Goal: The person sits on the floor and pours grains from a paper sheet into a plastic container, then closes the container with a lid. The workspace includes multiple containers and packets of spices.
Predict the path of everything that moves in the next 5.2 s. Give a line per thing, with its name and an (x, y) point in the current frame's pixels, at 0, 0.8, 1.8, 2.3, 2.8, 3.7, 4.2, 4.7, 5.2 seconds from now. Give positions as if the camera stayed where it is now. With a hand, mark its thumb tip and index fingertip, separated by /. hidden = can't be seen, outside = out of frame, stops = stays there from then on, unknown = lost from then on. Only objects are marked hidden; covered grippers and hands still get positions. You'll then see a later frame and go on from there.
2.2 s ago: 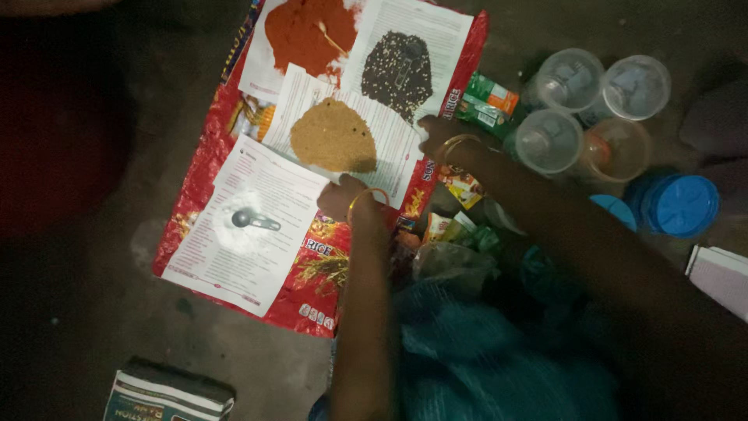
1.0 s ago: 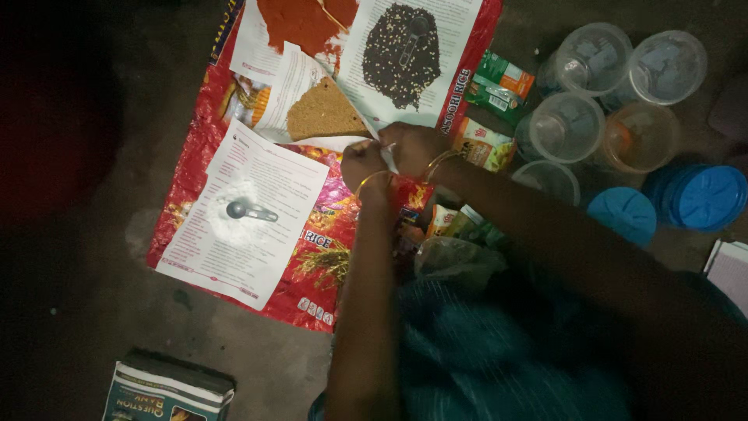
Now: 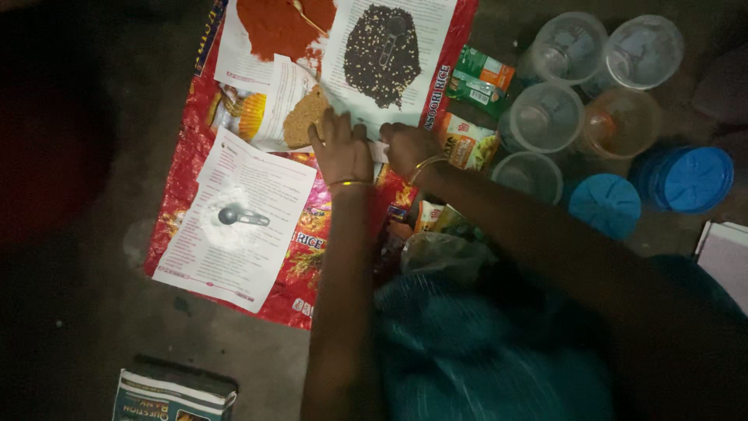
printed paper sheet with tan grains: (306, 115) (324, 130) (336, 133) (356, 133) (371, 132) (377, 136) (379, 141) (363, 149) (357, 150)
left hand: (361, 137)/(358, 127) (388, 148)/(384, 147) (335, 167)/(343, 163) (347, 169)/(363, 165) (342, 166)/(363, 162) (331, 151)/(355, 133) (344, 131)/(358, 140) (323, 151)/(343, 139) (287, 164)/(321, 132)
right hand: (388, 150)/(386, 139) (403, 159)/(405, 158) (417, 164)/(400, 153) (439, 174)/(431, 162) (444, 176)/(435, 170) (450, 184)/(441, 180) (457, 193)/(438, 177) (438, 191)/(420, 164) (447, 188)/(421, 165)

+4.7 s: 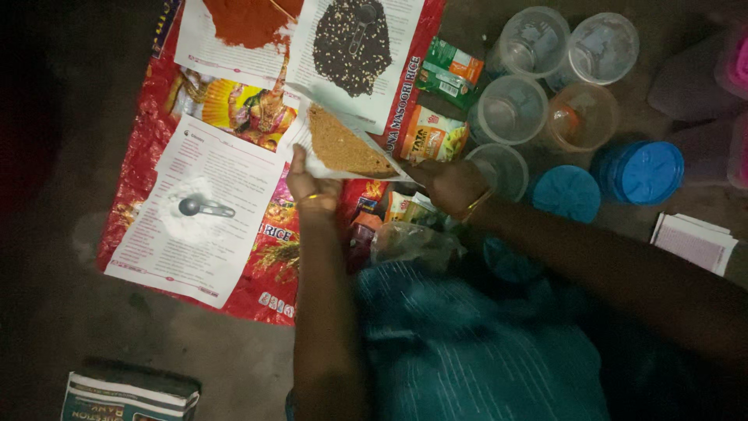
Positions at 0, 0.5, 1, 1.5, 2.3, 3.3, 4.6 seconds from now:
printed paper sheet with tan grains: (340, 144) (334, 145) (331, 132) (333, 136) (355, 138) (404, 142) (593, 82)
left hand: (296, 145)/(318, 133) (259, 157)/(296, 125) (281, 142)/(302, 117) (284, 133)/(306, 107) (286, 120)/(318, 94) (306, 124)/(338, 75) (468, 49)/(501, 12)
right hand: (417, 189)/(399, 161) (426, 185)/(400, 162) (425, 187)/(411, 173) (427, 189)/(417, 180) (438, 229)/(432, 204) (536, 238)/(545, 208) outside

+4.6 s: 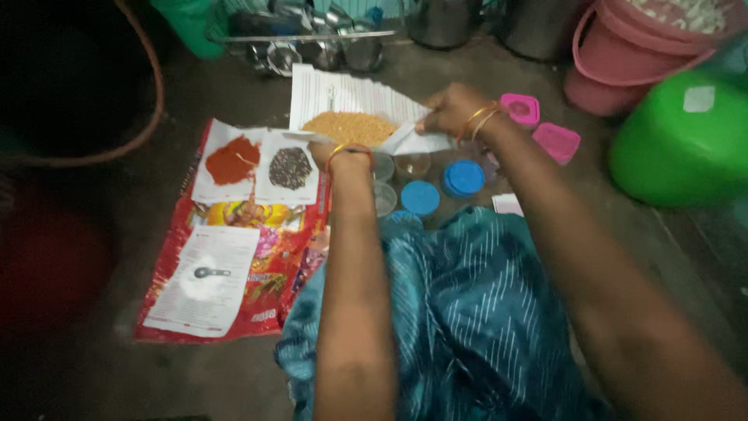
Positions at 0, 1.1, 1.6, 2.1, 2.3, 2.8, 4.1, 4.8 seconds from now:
printed paper sheet with tan grains: (354, 117) (376, 129) (408, 148) (408, 148) (418, 148) (419, 145) (413, 157) (419, 160)
left hand: (313, 127)/(321, 113) (329, 145)/(342, 127) (365, 168)/(380, 154) (377, 157)/(388, 138) (383, 157)/(397, 141) (383, 163)/(397, 146) (380, 167)/(390, 152) (387, 172)/(395, 157)
right hand: (420, 131)/(423, 118) (440, 142)/(446, 129) (469, 165)/(473, 155) (466, 167)/(477, 161) (465, 166)/(478, 144) (469, 164)/(485, 148) (464, 165)/(477, 159) (470, 177)/(486, 165)

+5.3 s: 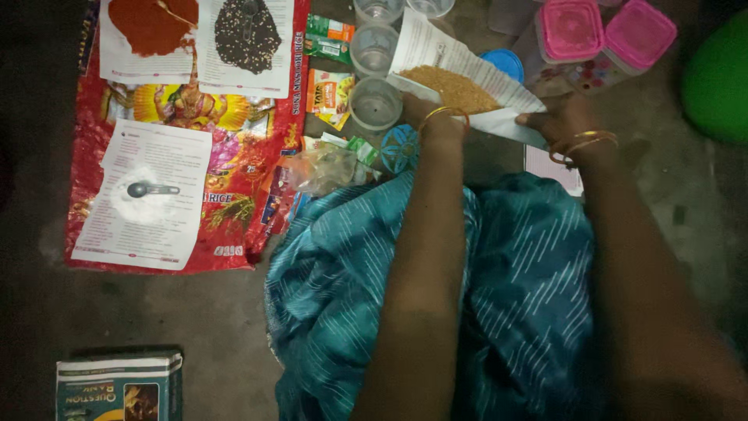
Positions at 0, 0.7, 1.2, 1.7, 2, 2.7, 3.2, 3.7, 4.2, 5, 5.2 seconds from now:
left hand: (407, 92)/(415, 83) (427, 87)/(429, 87) (417, 96)/(428, 91) (427, 89)/(431, 90) (434, 88)/(432, 92) (457, 93)/(436, 93) (418, 93)/(431, 90) stops
right hand: (517, 120)/(538, 120) (519, 121)/(541, 118) (516, 122)/(534, 113) (520, 119)/(535, 107) (521, 118)/(534, 100) (525, 114)/(542, 86) (525, 113)/(543, 84) (528, 112)/(539, 83) (530, 112)/(545, 87) (522, 116)/(540, 95) (517, 115)/(534, 88)

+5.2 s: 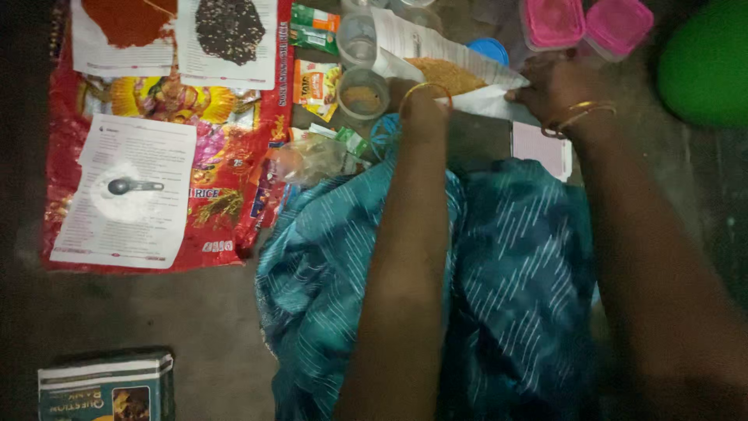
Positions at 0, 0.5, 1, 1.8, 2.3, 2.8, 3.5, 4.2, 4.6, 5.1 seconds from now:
right hand: (504, 96)/(519, 69) (514, 86)/(530, 59) (511, 91)/(526, 73) (508, 86)/(522, 69) (511, 89)/(526, 69) (512, 89)/(525, 70) (510, 89)/(525, 75) (507, 91)/(521, 75) (507, 90)/(521, 72) (509, 89)/(527, 76)

